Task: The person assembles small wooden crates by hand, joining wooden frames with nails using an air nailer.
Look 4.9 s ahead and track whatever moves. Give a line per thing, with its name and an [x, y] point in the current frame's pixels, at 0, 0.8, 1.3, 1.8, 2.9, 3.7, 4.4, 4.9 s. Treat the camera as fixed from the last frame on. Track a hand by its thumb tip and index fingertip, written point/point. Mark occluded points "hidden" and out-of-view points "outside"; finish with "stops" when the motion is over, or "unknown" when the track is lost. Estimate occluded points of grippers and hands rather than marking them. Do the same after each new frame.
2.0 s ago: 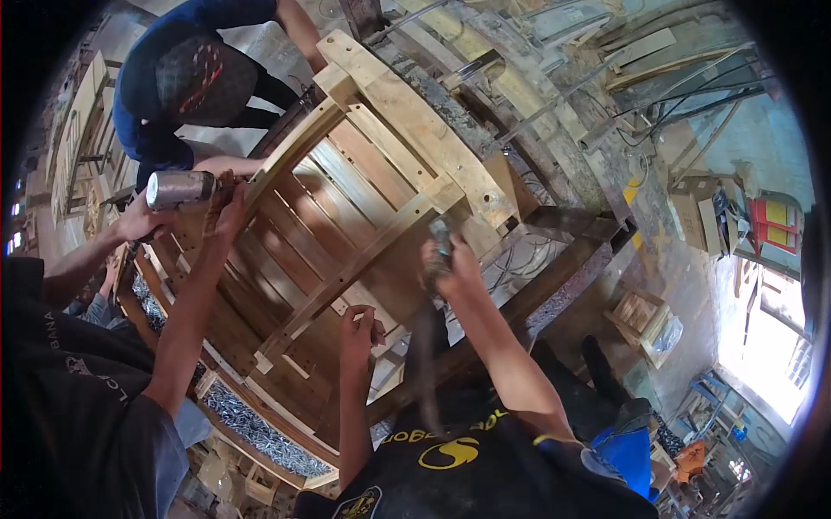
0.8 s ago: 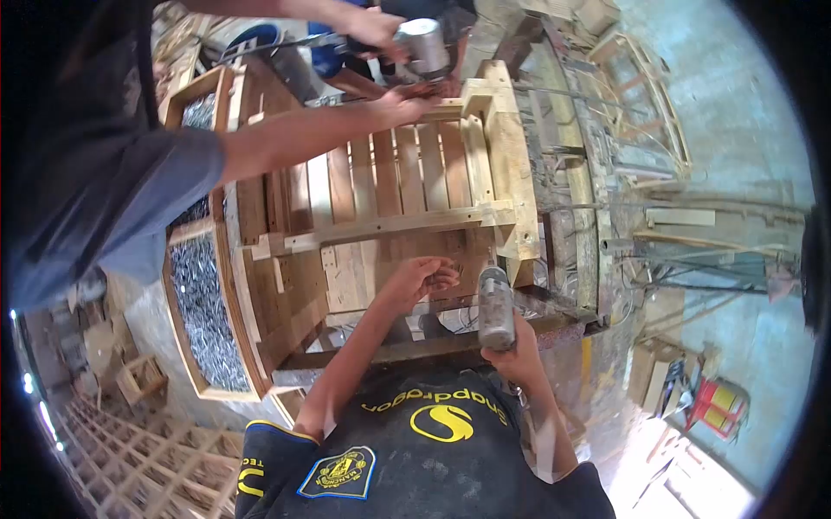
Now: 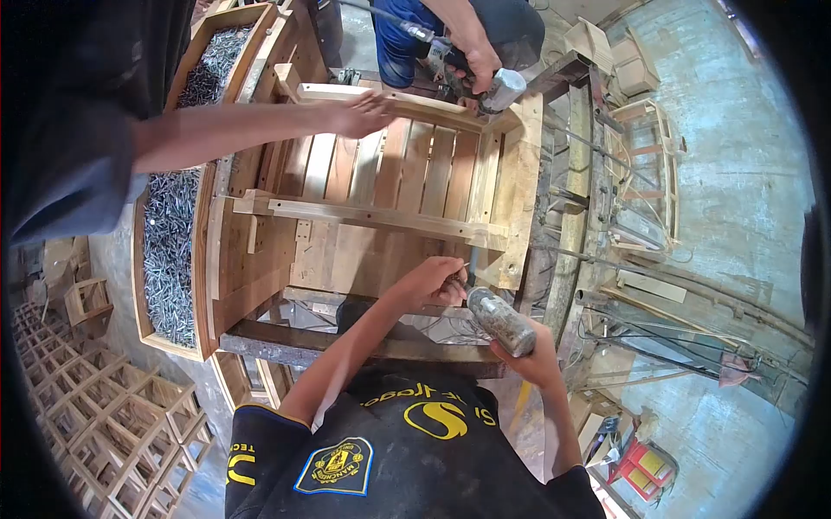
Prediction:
silver pneumatic screw gun: [501, 320] [509, 302] [505, 272] [505, 247] [437, 252] [391, 211] [305, 231] [286, 206]
left hand: [462, 263]/[466, 281] [469, 248]/[471, 266] [464, 231]/[475, 243] [463, 232]/[476, 234] [383, 220]/[391, 230] [367, 252]/[374, 249] [262, 225]/[275, 230] [269, 198]/[282, 205]
right hand: [494, 349]/[500, 325] [509, 331]/[511, 302] [512, 295]/[510, 271] [513, 275]/[511, 258] [457, 283]/[442, 269] [397, 232]/[407, 221] [317, 264]/[308, 244] [290, 232]/[290, 218]

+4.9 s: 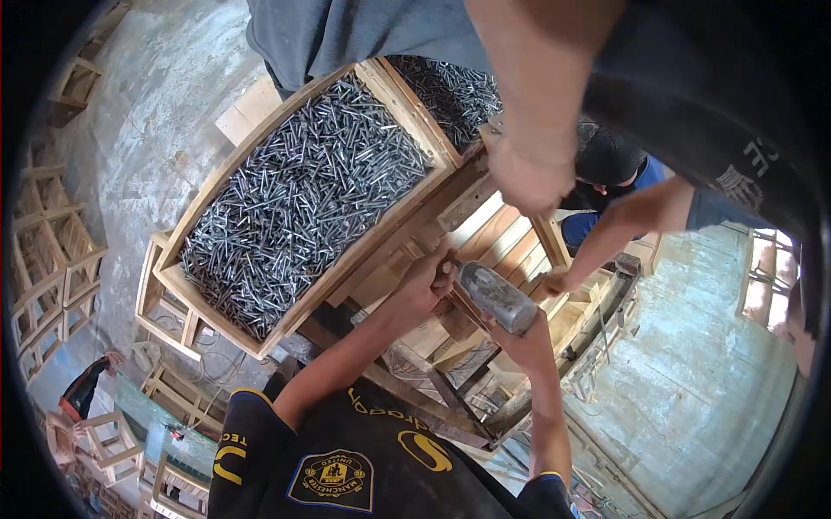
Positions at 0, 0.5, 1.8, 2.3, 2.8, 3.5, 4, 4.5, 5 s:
silver pneumatic screw gun: [497, 297] [470, 260] [475, 391] [502, 397] [504, 387] [502, 401] [575, 404] [548, 349] [544, 328]
left hand: [445, 240]/[453, 257] [411, 310]/[410, 305] [453, 80]/[451, 74] [467, 42]/[467, 48] [478, 60]/[480, 73] [469, 58]/[469, 66] [573, 304]/[559, 312] [559, 289]/[550, 296] [566, 289]/[555, 295]
right hand: [493, 325]/[492, 308] [473, 286]/[476, 270] [456, 409]/[459, 402] [481, 417]/[487, 407] [487, 406]/[490, 400] [480, 419]/[488, 410] [558, 421]/[562, 403] [542, 347]/[542, 341] [540, 320]/[540, 316]

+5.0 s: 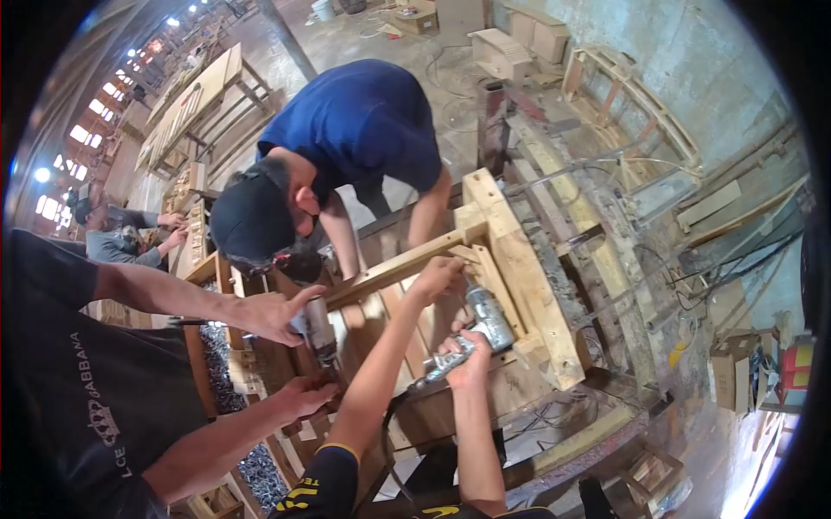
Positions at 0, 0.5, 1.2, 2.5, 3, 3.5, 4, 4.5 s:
silver pneumatic screw gun: [488, 320] [484, 313] [481, 305] [418, 334] [420, 324] [419, 302] [418, 281] [419, 278]
left hand: [463, 256]/[469, 273] [459, 255]/[468, 265] [404, 301]/[414, 311] [459, 273]/[446, 273] [466, 264]/[457, 266] [433, 266]/[425, 248] [400, 266]/[392, 261] [380, 253]/[375, 262]
right hand: [465, 333]/[469, 322] [465, 324]/[466, 316] [461, 311]/[464, 306] [427, 366]/[439, 331] [427, 349]/[441, 319] [404, 322]/[426, 304] [397, 312]/[422, 294] [400, 311]/[428, 291]

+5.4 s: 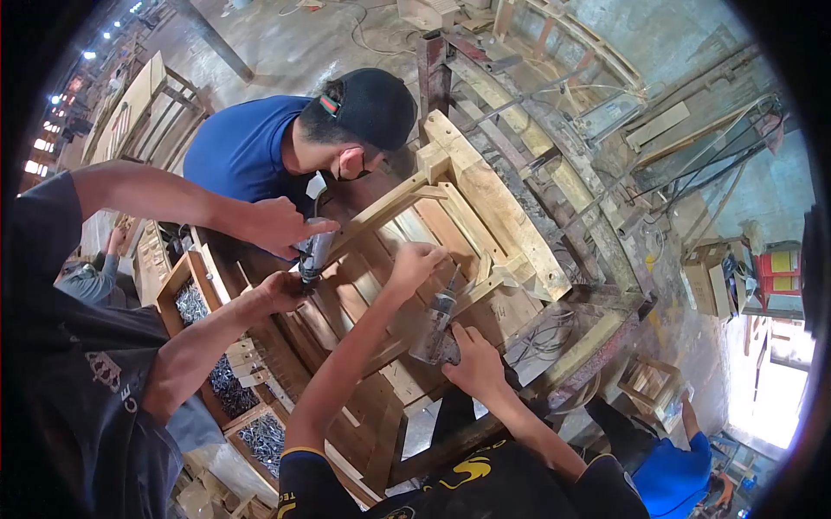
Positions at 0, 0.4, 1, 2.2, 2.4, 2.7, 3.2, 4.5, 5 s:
silver pneumatic screw gun: [435, 330] [426, 322] [427, 314] [436, 293] [434, 292] [431, 294] [429, 294] [431, 309] [495, 389]
left hand: [445, 250]/[446, 262] [463, 259]/[452, 269] [483, 266]/[476, 276] [412, 272]/[416, 275] [404, 277]/[407, 283] [407, 278]/[404, 284] [396, 277]/[404, 284] [401, 288]/[410, 295] [446, 351]/[459, 354]
right hand: [447, 367]/[456, 327] [438, 357]/[447, 318] [425, 345]/[447, 314] [421, 328]/[443, 308] [423, 331]/[440, 309] [424, 329]/[442, 306] [423, 328]/[451, 298] [431, 349]/[448, 311] [502, 441]/[497, 376]

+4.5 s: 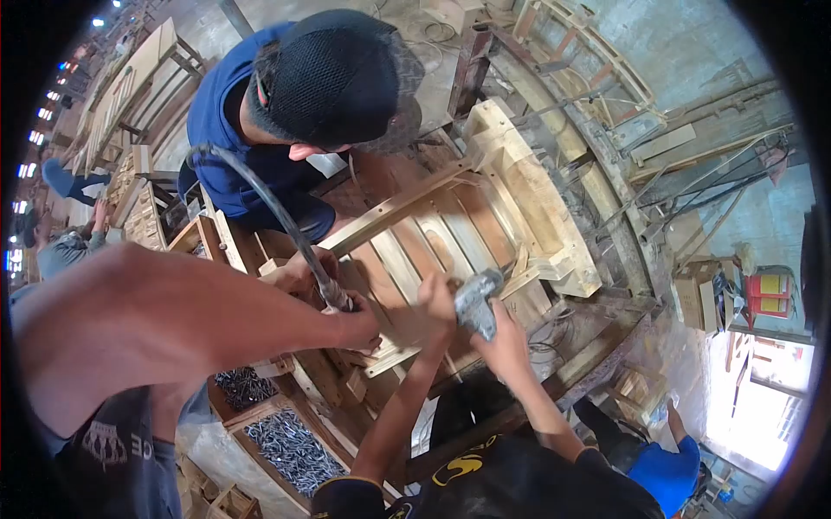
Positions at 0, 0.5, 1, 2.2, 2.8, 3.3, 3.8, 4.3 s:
silver pneumatic screw gun: [476, 297] [550, 373] [591, 293] [487, 203] [482, 214] [484, 220] [517, 190] [636, 256]
left hand: [441, 274]/[450, 282] [487, 341]/[498, 344] [520, 276]/[532, 284] [508, 253]/[506, 258] [516, 264]/[518, 251] [423, 299]/[418, 297] [426, 295]/[423, 293] [430, 293]/[425, 291]
right hand: [475, 338]/[494, 299] [560, 427]/[548, 365] [618, 333]/[587, 309] [508, 204]/[476, 166] [495, 213]/[460, 181] [495, 216]/[464, 177] [546, 206]/[518, 147] [647, 276]/[654, 225]

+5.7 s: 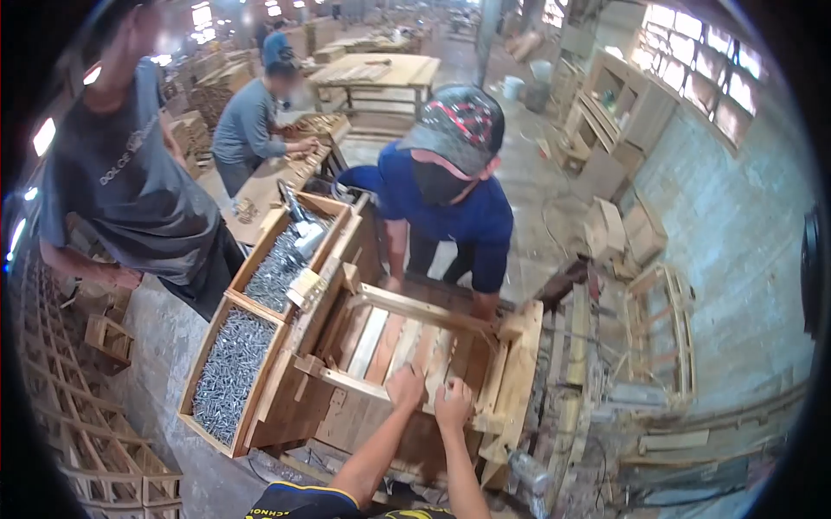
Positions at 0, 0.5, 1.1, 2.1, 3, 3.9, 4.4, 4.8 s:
right hand: [442, 386]/[451, 384] [440, 391]/[446, 394] [438, 392]/[443, 395] [437, 393]/[442, 395] [435, 396]/[441, 398] [446, 374]/[449, 374] [599, 277]/[605, 283] [608, 281]/[612, 280]

